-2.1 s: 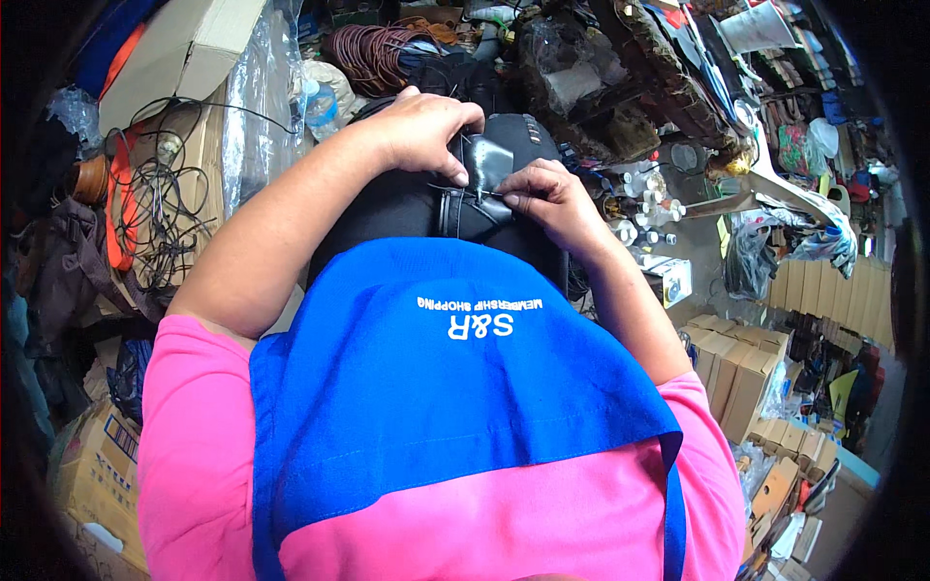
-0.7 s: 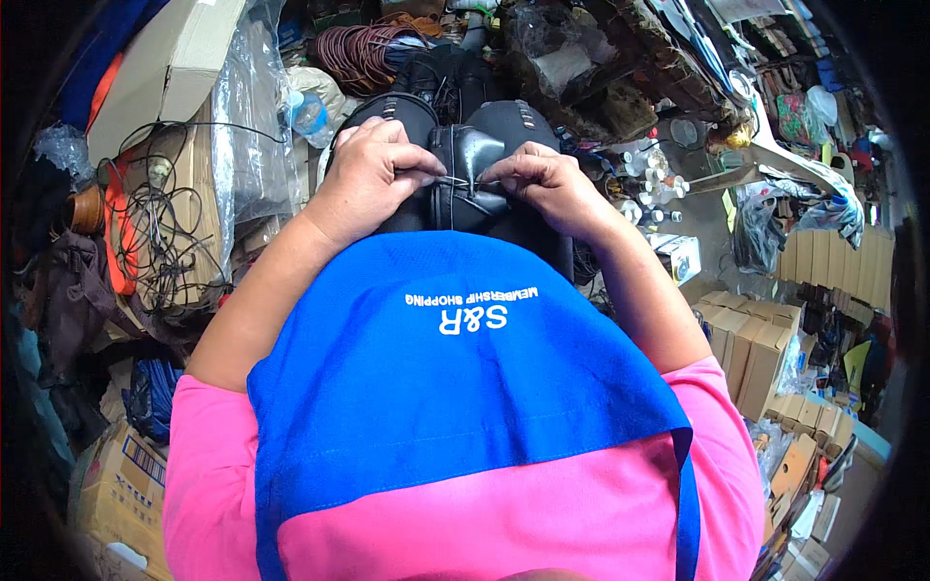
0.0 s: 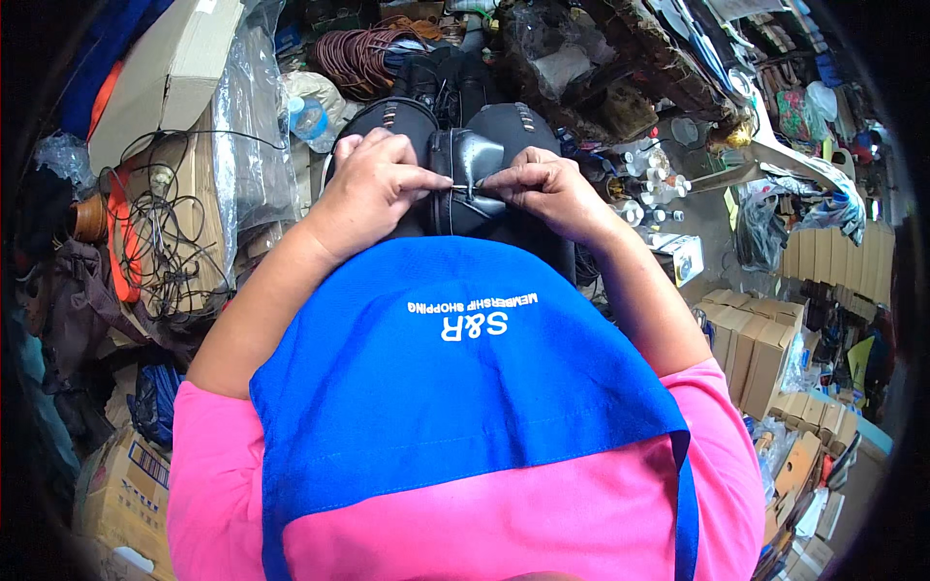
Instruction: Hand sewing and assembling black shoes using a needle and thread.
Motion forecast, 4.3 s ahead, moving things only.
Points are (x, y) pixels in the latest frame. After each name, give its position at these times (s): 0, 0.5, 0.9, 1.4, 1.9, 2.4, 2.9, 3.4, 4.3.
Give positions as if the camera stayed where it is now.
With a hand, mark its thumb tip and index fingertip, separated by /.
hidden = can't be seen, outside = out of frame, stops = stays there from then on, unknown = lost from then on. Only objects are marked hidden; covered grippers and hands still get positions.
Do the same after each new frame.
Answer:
metal sewing needle: (477, 187) (448, 190) (451, 187) (425, 183) (263, 104) hidden hidden hidden hidden
metal sewing needle: (458, 186) (491, 192) (474, 188) (500, 182) (624, 101) (555, 137) (490, 177) (483, 181) (478, 181)
left hand: (420, 193)/(443, 185) (430, 201)/(436, 182) (442, 198)/(440, 183) (392, 190)/(380, 186) (228, 80)/(249, 79) (179, 122)/(184, 109) (443, 163)/(458, 124) (451, 169)/(465, 120) (413, 165)/(444, 147)
right hand: (506, 201)/(485, 187) (504, 207)/(489, 188) (479, 202)/(482, 185) (522, 191)/(534, 189) (650, 101)/(633, 98) (652, 172)/(645, 159) (510, 189)/(506, 177) (500, 189)/(494, 177) (502, 196)/(486, 183)

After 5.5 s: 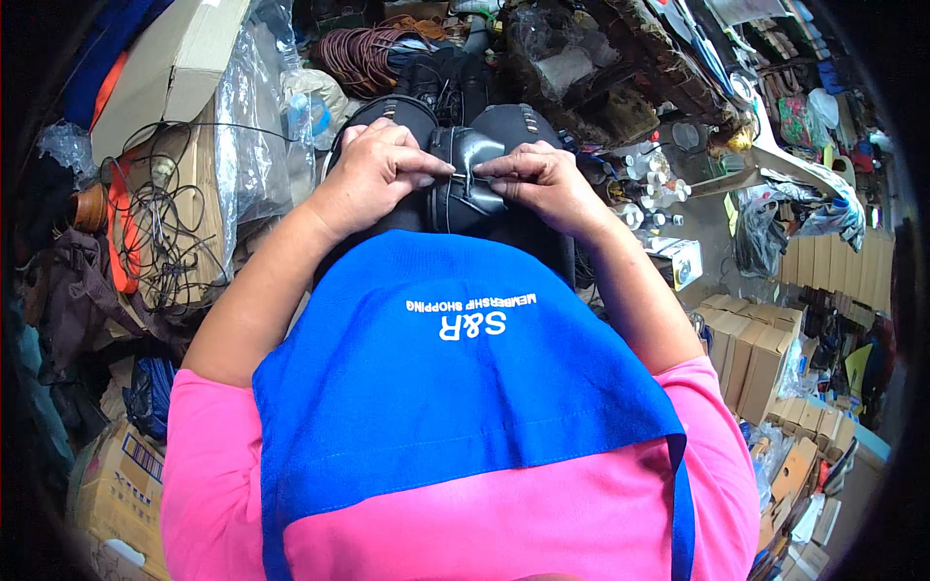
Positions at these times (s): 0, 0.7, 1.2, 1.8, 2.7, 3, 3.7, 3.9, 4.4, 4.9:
metal sewing needle: (458, 174) (481, 174) (519, 155) (567, 132) (501, 191) (499, 174) (489, 175) (490, 175) (489, 174) (482, 173)
metal sewing needle: (475, 176) (448, 172) hidden hidden hidden hidden hidden hidden hidden hidden
black thread: (458, 193) (458, 189) (461, 178) (474, 177) (466, 194) (472, 193) (467, 192) (467, 191) (469, 192) (462, 182)
left hand: (424, 182)/(442, 171) (423, 174)/(419, 168) (428, 178)/(433, 166) (261, 123)/(269, 119) (449, 165)/(478, 122) (461, 169)/(486, 133) (457, 169)/(483, 133) (458, 169)/(482, 133) (456, 168)/(477, 133) (414, 139)/(451, 122)
right hand: (495, 191)/(480, 175) (493, 186)/(499, 181) (499, 182)/(494, 174) (586, 132)/(575, 131) (522, 197)/(516, 182) (518, 192)/(513, 178) (509, 184)/(503, 169) (504, 184)/(497, 174) (500, 184)/(497, 173) (497, 192)/(491, 176)

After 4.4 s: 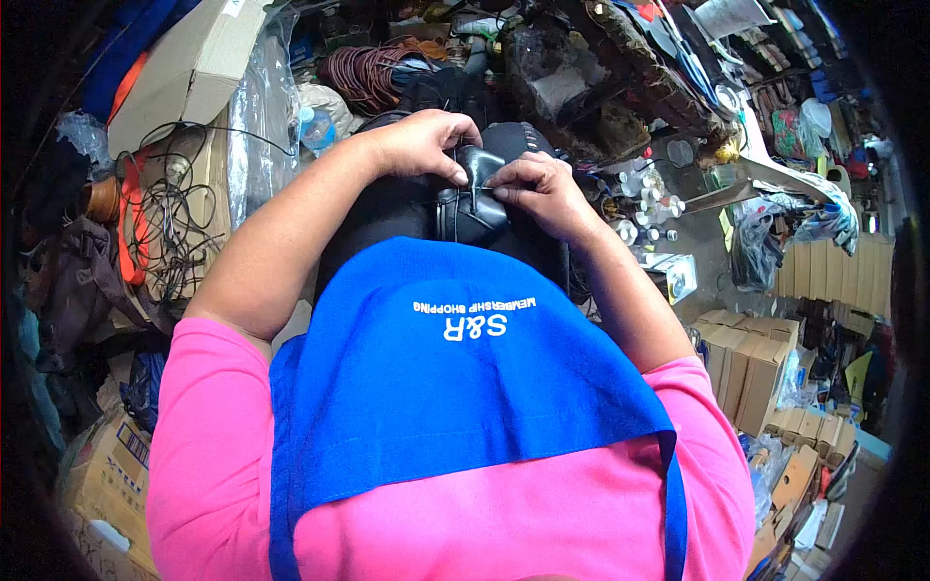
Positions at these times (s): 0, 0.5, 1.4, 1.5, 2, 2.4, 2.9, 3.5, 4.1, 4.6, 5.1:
metal sewing needle: (485, 187) (479, 186) (478, 185) (478, 186) (450, 182) (443, 180) hidden hidden hidden hidden hidden
metal sewing needle: hidden hidden (458, 183) (458, 183) (472, 187) (484, 184) hidden hidden hidden (528, 150) (497, 202)
black thread: (466, 205) (460, 194) (460, 203) (460, 203) (459, 202) (463, 196) (457, 182) (458, 178) (465, 188) (484, 209) (474, 221)
left hand: (455, 181)/(475, 149) (416, 152)/(451, 137) (429, 186)/(448, 178) (426, 187)/(446, 178) (438, 188)/(442, 172) (420, 178)/(413, 175) (358, 175)/(375, 172) (243, 109)/(251, 111) (442, 176)/(472, 139) (459, 188)/(475, 151) (458, 194)/(476, 154)
right hand: (496, 197)/(494, 187) (493, 204)/(487, 189) (497, 199)/(481, 187) (496, 200)/(481, 186) (478, 202)/(473, 184) (499, 190)/(507, 183) (540, 191)/(534, 184) (635, 135)/(623, 140) (494, 183)/(486, 155) (541, 182)/(528, 158) (522, 220)/(518, 209)

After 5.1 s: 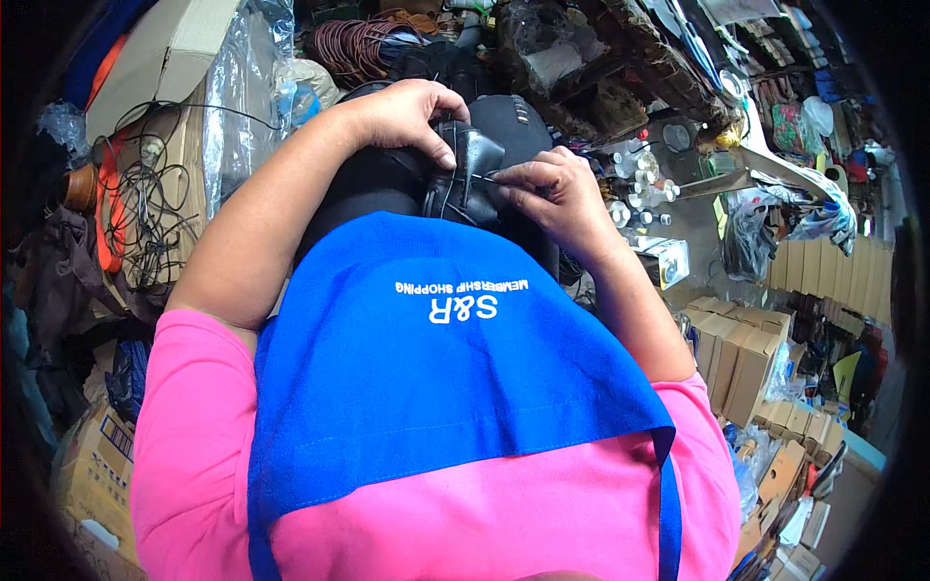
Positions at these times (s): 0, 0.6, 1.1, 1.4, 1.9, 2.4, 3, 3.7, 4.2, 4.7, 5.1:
metal sewing needle: (484, 177) (483, 175) (469, 174) (464, 173) (465, 172) (461, 170) (461, 171) (463, 171) hidden hidden hidden
black thread: (459, 196) (460, 194) (444, 183) (445, 190) (445, 190) (443, 189) (443, 188) (444, 190) (447, 192) (449, 174) (454, 170)
left hand: (443, 168)/(463, 127) (445, 167)/(463, 127) (396, 138)/(440, 105) (407, 170)/(424, 159) (409, 177)/(420, 169) (406, 184)/(426, 173) (415, 191)/(428, 174) (421, 181)/(430, 164) (437, 173)/(434, 161) (393, 166)/(404, 161) (277, 90)/(284, 96)
right hand: (511, 196)/(506, 184) (500, 189)/(496, 173) (494, 198)/(479, 180) (506, 187)/(472, 176) (504, 182)/(472, 173) (491, 184)/(469, 167) (481, 191)/(467, 167) (479, 185)/(470, 167) (464, 175)/(470, 166) (488, 174)/(482, 166) (587, 106)/(571, 106)

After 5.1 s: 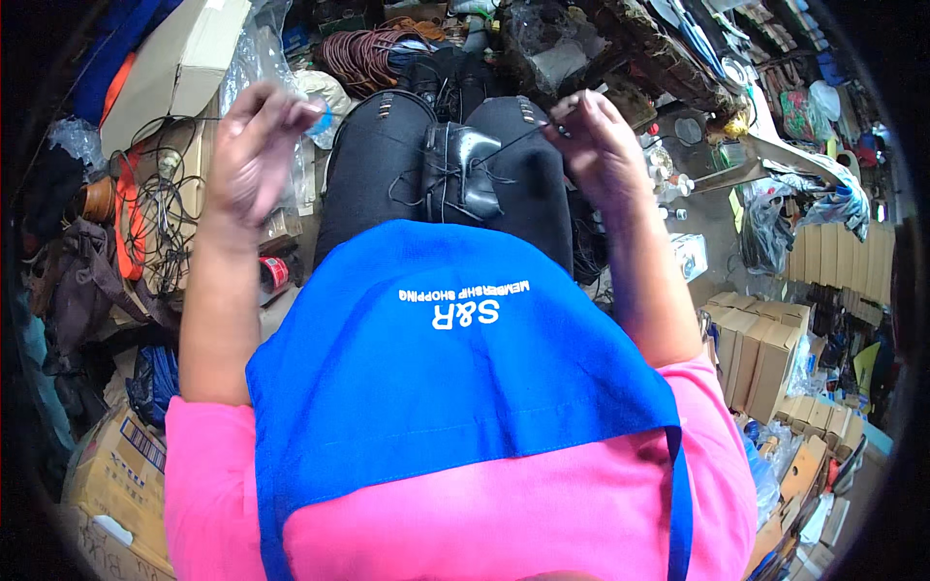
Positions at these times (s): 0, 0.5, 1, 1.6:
left hand: (286, 102)/(294, 108) (206, 102)/(211, 102) (445, 156)/(460, 116) (441, 154)/(462, 116)
right hand: (590, 101)/(575, 103) (675, 149)/(668, 147) (511, 173)/(506, 159) (504, 175)/(494, 159)

